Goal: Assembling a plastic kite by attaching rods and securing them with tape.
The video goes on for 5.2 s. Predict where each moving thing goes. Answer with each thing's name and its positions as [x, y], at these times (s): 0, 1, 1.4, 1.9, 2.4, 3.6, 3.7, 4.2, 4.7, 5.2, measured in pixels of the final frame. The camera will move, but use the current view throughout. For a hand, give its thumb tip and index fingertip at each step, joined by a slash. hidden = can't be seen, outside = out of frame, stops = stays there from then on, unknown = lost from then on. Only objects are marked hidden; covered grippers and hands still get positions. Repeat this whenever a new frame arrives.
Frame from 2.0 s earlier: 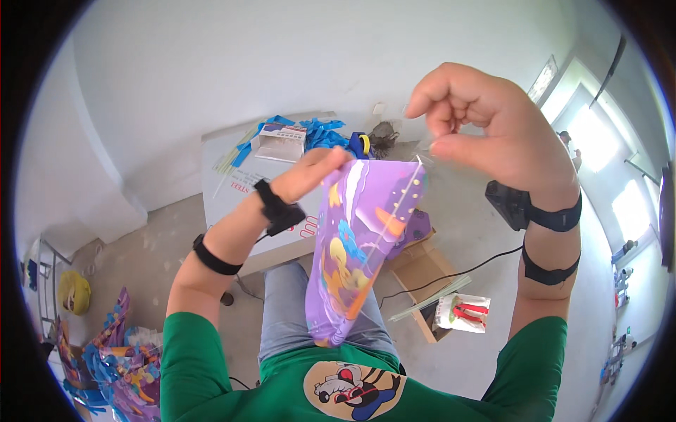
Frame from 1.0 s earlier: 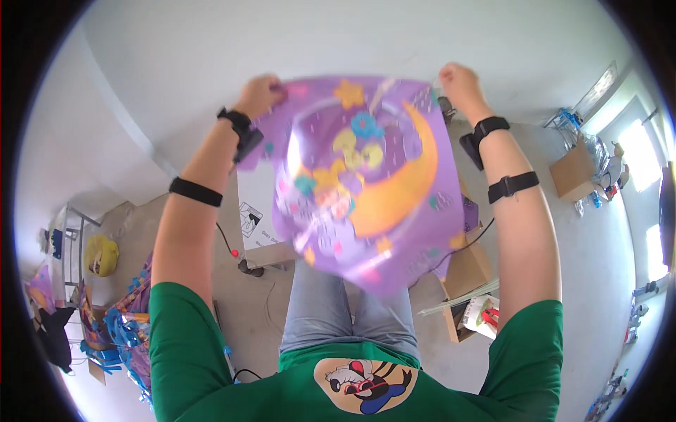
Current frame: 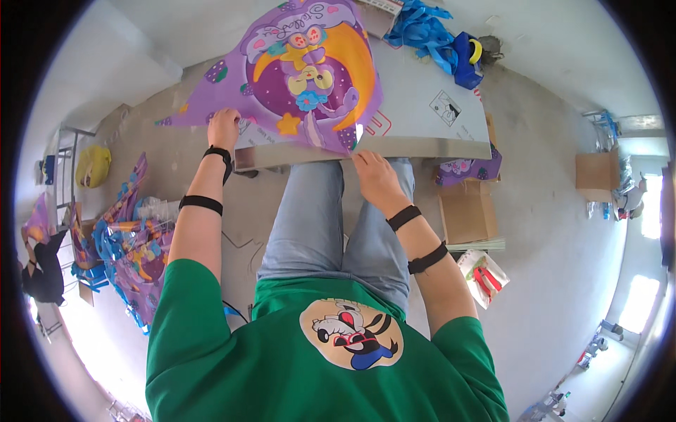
purple cartoon kite: [304, 72] [306, 82] [307, 87] stops
right hand: [364, 171]/[356, 156] [362, 180]/[356, 163] [352, 165]/[354, 164] [346, 163]/[347, 167] [346, 162]/[348, 159] [340, 157]/[344, 155] [340, 157]/[344, 156] [339, 154]/[350, 151] [340, 163]/[351, 155] [342, 160]/[340, 166]

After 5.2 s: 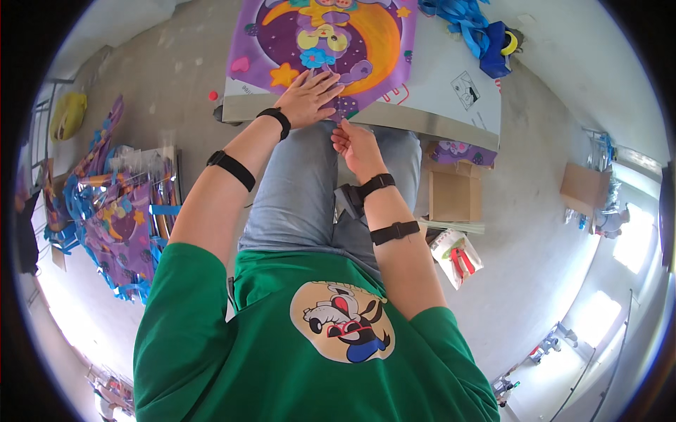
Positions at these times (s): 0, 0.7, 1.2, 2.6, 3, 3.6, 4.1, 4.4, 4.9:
right hand: [344, 121]/[340, 126] [329, 121]/[328, 129] [350, 125]/[345, 128] [499, 81]/[497, 83] [490, 97]/[490, 96] [347, 119]/[345, 124] [335, 123]/[332, 128] stops

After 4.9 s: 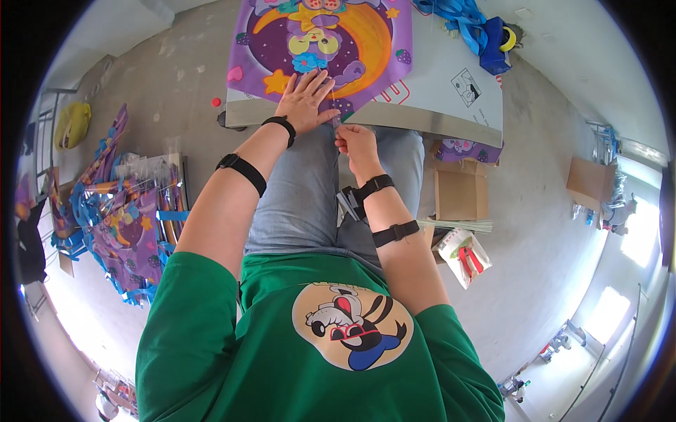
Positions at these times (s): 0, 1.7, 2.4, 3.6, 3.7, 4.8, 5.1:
purple cartoon kite: [315, 40] [316, 40] [315, 43] [301, 59] [301, 60] [365, 209] [334, 223]
right hand: [339, 127]/[337, 131] [338, 127]/[333, 132] [340, 125]/[334, 130] [347, 132]/[340, 141] [362, 134]/[353, 135] [423, 298]/[463, 221] [378, 288]/[401, 252]

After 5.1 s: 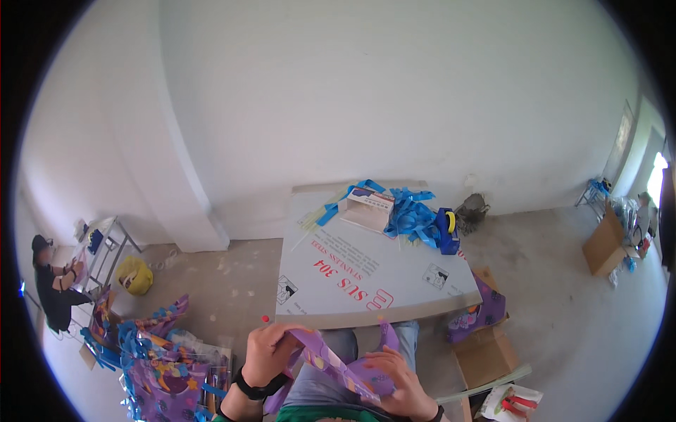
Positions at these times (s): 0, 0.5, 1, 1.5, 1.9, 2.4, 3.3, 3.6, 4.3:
purple cartoon kite: [338, 367] [318, 340] [343, 309] [347, 304] [349, 305] [350, 305] [343, 307] stops
left hand: [293, 336]/[303, 330] [248, 308]/[253, 304] [284, 276]/[283, 275] [303, 256]/[302, 243] [336, 339]/[341, 311] [318, 325]/[321, 320] [237, 322]/[232, 318] [306, 297]/[303, 286] [350, 293]/[346, 276]
right hand: [367, 397]/[369, 363] [401, 358]/[400, 355] [425, 268]/[427, 267] [409, 270]/[412, 258] [401, 300]/[406, 283] [403, 299]/[409, 281] unknown

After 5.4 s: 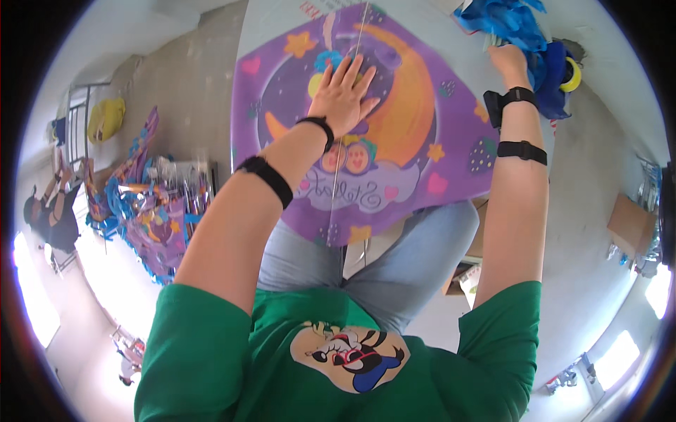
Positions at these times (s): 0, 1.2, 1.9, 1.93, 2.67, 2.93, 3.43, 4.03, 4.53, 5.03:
thin white kite rod: hidden hidden [423, 47] [435, 47] [503, 63] [497, 58] [492, 52] [488, 44] [486, 48] [479, 42]
thin white kite rod: hidden hidden [420, 46] [433, 46] [502, 61] [496, 56] [491, 49] [488, 41] [486, 46] [477, 33]
left hand: [371, 98]/[369, 69] [372, 101]/[370, 71] [356, 103]/[361, 71] [353, 104]/[360, 72] outside outside outside outside outside [401, 6]/outside
right hand: [488, 51]/[495, 56] [484, 65]/[488, 69] [350, 118]/[347, 121] [353, 115]/[351, 117] [421, 85]/[417, 87] [428, 81]/[424, 84] [431, 85]/[428, 83] [426, 81]/[425, 80] [423, 82]/[422, 81] [423, 87]/[419, 86]

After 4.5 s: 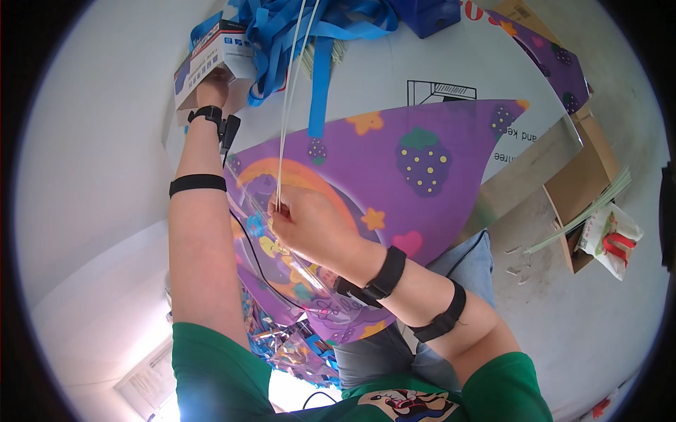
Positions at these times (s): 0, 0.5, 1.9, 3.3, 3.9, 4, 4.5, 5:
thin white kite rod: [290, 84] [279, 93] [246, 153] [323, 119] [340, 120] [340, 120] [306, 116] [328, 134]
thin white kite rod: [286, 84] [264, 95] [240, 155] [239, 165] [241, 166] [241, 165] [240, 162] [250, 177]
small white rod connector: hidden [232, 137] [285, 197] [290, 196] [289, 196] [289, 196] [294, 203] [283, 232]
left hand: [222, 75]/[221, 72] [235, 141]/[229, 136] [276, 201]/[279, 192] [281, 202]/[282, 191] [278, 203]/[279, 193] [279, 201]/[280, 192] [290, 207]/[284, 203] [278, 238]/[274, 233]
right hand: [278, 215]/[280, 211] [290, 208]/[291, 207] [301, 194]/[305, 189] [292, 186]/[298, 184] [290, 192]/[296, 187] [291, 192]/[296, 187] [292, 197]/[302, 195] [316, 124]/[318, 140]

